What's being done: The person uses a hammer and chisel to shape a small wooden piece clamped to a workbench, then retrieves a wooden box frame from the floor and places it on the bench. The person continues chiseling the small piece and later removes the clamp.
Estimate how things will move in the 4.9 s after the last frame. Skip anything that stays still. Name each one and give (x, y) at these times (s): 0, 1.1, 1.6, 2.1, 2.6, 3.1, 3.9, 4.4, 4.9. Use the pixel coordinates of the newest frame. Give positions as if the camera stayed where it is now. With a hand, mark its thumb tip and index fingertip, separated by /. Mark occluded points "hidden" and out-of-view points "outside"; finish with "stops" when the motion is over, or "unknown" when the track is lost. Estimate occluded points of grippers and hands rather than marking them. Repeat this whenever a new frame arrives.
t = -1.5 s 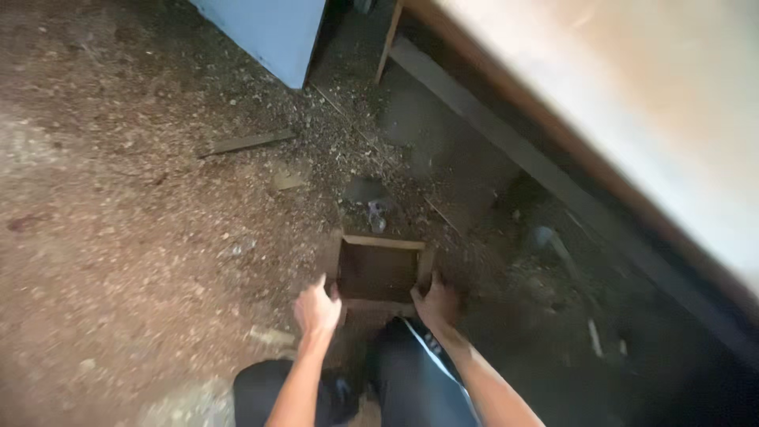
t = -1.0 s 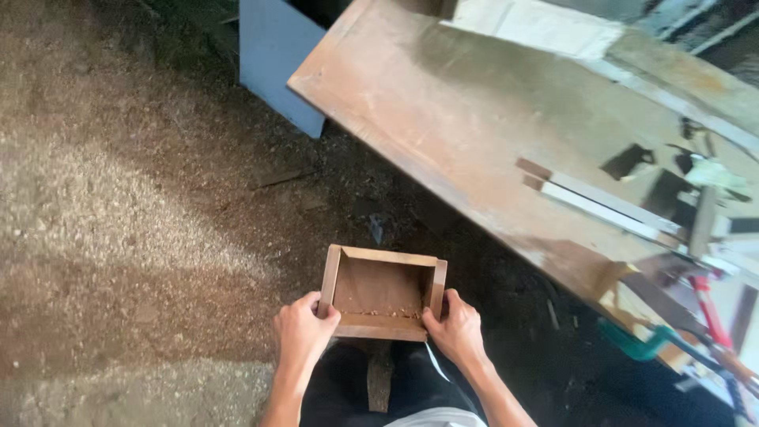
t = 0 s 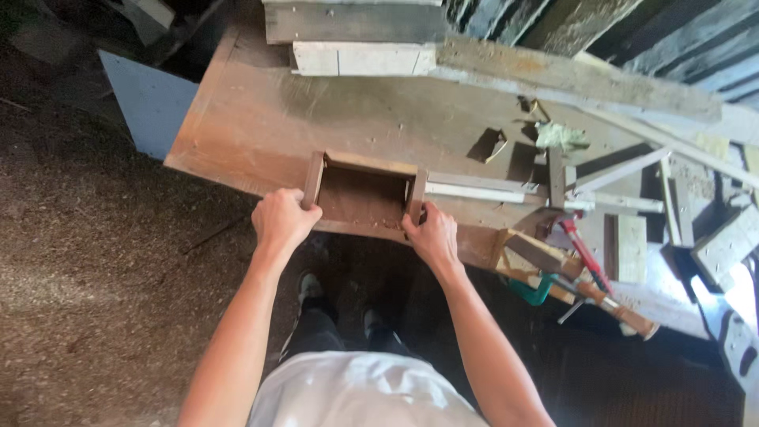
open wooden box frame: (364, 198) (339, 171) stops
red claw hammer: (584, 249) (584, 249) (584, 249) (584, 249) (602, 272) (656, 331) outside outside outside
wood-handled chisel: (584, 286) (584, 286) (584, 286) (584, 286) (607, 306) (595, 313) stops
left hand: (314, 208)/(302, 209) (391, 221)/(390, 200) (523, 245)/(525, 236) (612, 303)/(627, 279) (676, 375)/(650, 347) (654, 365)/(638, 355) (654, 369)/(638, 362) (651, 368)/(637, 361) (659, 365)/(639, 361)
right hand: (404, 219)/(418, 216) (394, 227)/(400, 212) (577, 276)/(590, 257) (677, 306)/(679, 302) (608, 296)/(616, 307) (640, 359)/(630, 363) outside outside outside

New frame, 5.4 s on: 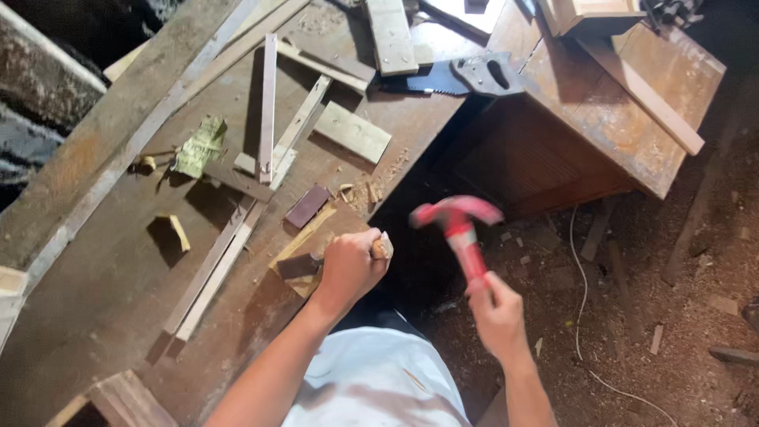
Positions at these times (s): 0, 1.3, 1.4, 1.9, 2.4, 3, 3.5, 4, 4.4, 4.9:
red claw hammer: (467, 253) (451, 267) (479, 264) (484, 271) (459, 267) (462, 259) (435, 271) (490, 261) (464, 270) (496, 268)
right hand: (476, 283)/(473, 294) (456, 299)/(452, 305) (465, 296)/(458, 303) (469, 300)/(460, 309) (461, 296)/(459, 304) (454, 287)/(453, 298) (440, 295)/(442, 295) (481, 288)/(474, 297) (448, 297)/(443, 307) (480, 296)/(472, 304)

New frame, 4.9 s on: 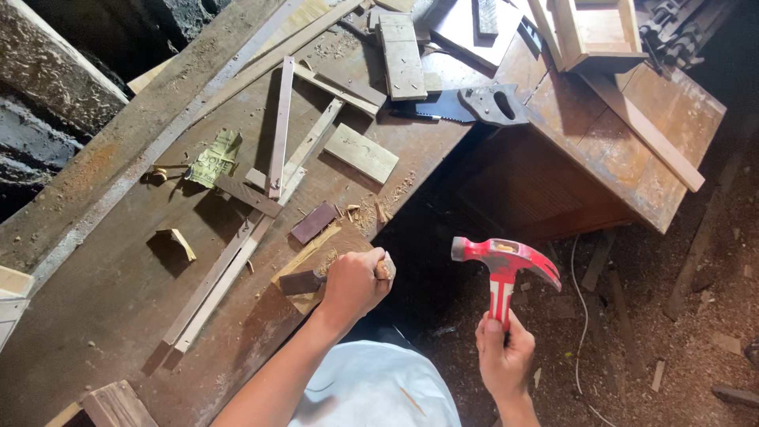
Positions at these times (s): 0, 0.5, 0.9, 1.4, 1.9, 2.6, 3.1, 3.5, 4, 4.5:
red claw hammer: (500, 292) (446, 293) (475, 292) (495, 294) (452, 290) (440, 299) (476, 300) (446, 295) (455, 297) (519, 294)
right hand: (484, 319)/(476, 327) (450, 322)/(453, 322) (478, 323)/(475, 326) (479, 324)/(470, 333) (451, 318)/(450, 317) (450, 321)/(450, 324) (466, 323)/(460, 331) (451, 322)/(450, 328) (454, 318)/(455, 317) (499, 315)/(490, 321)

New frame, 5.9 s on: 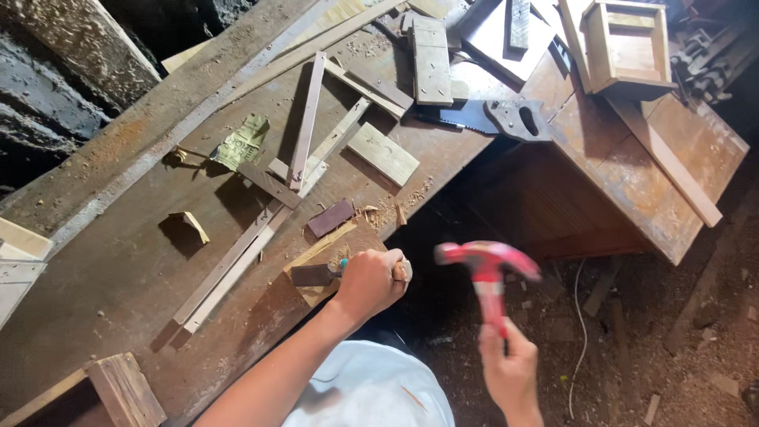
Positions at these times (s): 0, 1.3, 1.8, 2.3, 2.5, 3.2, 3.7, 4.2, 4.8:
red claw hammer: (491, 299) (481, 301) (464, 304) (480, 296) (517, 301) (545, 295) (453, 302) (452, 304) (527, 306)
right hand: (487, 328)/(484, 330) (476, 318)/(475, 324) (470, 326)/(468, 332) (479, 323)/(473, 322) (494, 322)/(486, 333) (526, 318)/(515, 328) (464, 327)/(464, 328) (460, 330)/(458, 325) (497, 327)/(490, 334)

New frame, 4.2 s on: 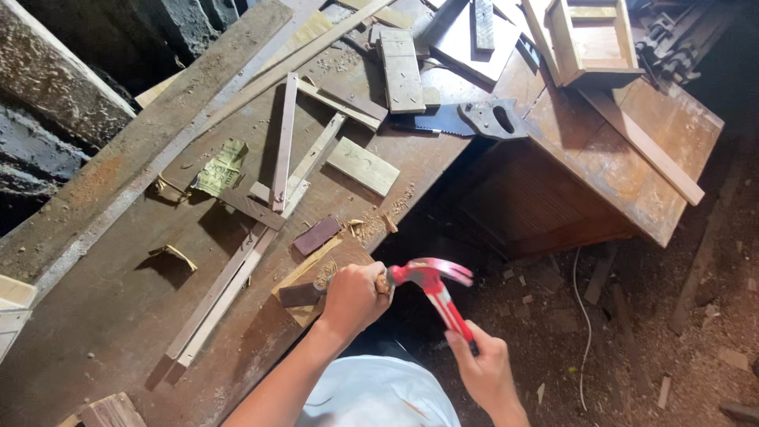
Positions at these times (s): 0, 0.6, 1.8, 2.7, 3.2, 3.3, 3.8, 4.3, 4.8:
red claw hammer: (446, 307) (518, 303) (445, 307) (447, 306) (430, 292) (434, 294) (453, 302) (507, 299) (443, 313)
left hand: (389, 277)/(380, 284) (386, 276)/(382, 281) (384, 280)/(378, 282) (385, 277)/(373, 283) (402, 271)/(399, 265) (402, 268)/(399, 263) (406, 282)/(391, 278) (394, 270)/(375, 281) (396, 281)/(385, 283)
right hand: (454, 332)/(454, 327) (490, 327)/(485, 334) (457, 328)/(456, 325) (450, 334)/(452, 334) (440, 331)/(430, 315) (440, 337)/(429, 328) (435, 341)/(448, 362) (486, 345)/(491, 361) (453, 342)/(451, 351)

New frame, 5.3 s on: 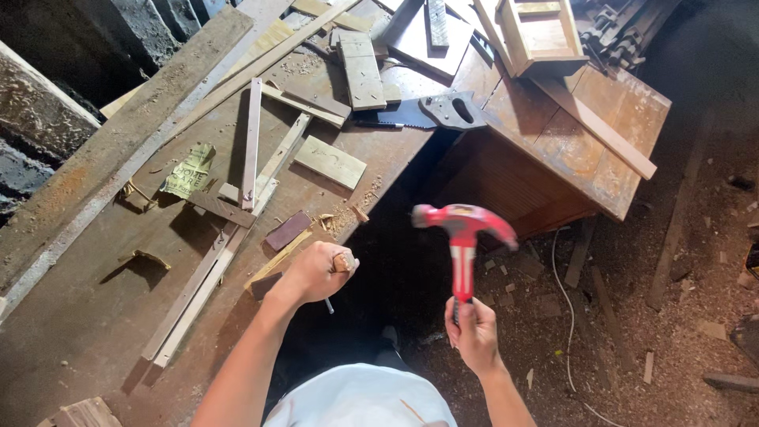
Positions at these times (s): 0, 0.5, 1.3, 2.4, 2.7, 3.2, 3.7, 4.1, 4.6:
red claw hammer: (463, 268) (409, 299) (498, 270) (416, 290) (414, 291) (416, 292) (427, 284) (442, 276) (407, 293)
right hand: (466, 308)/(448, 318) (429, 329)/(433, 346) (485, 313)/(465, 330) (435, 323)/(435, 338) (427, 323)/(434, 340) (438, 323)/(438, 340) (447, 320)/(450, 339) (450, 318)/(444, 336) (423, 325)/(427, 344)

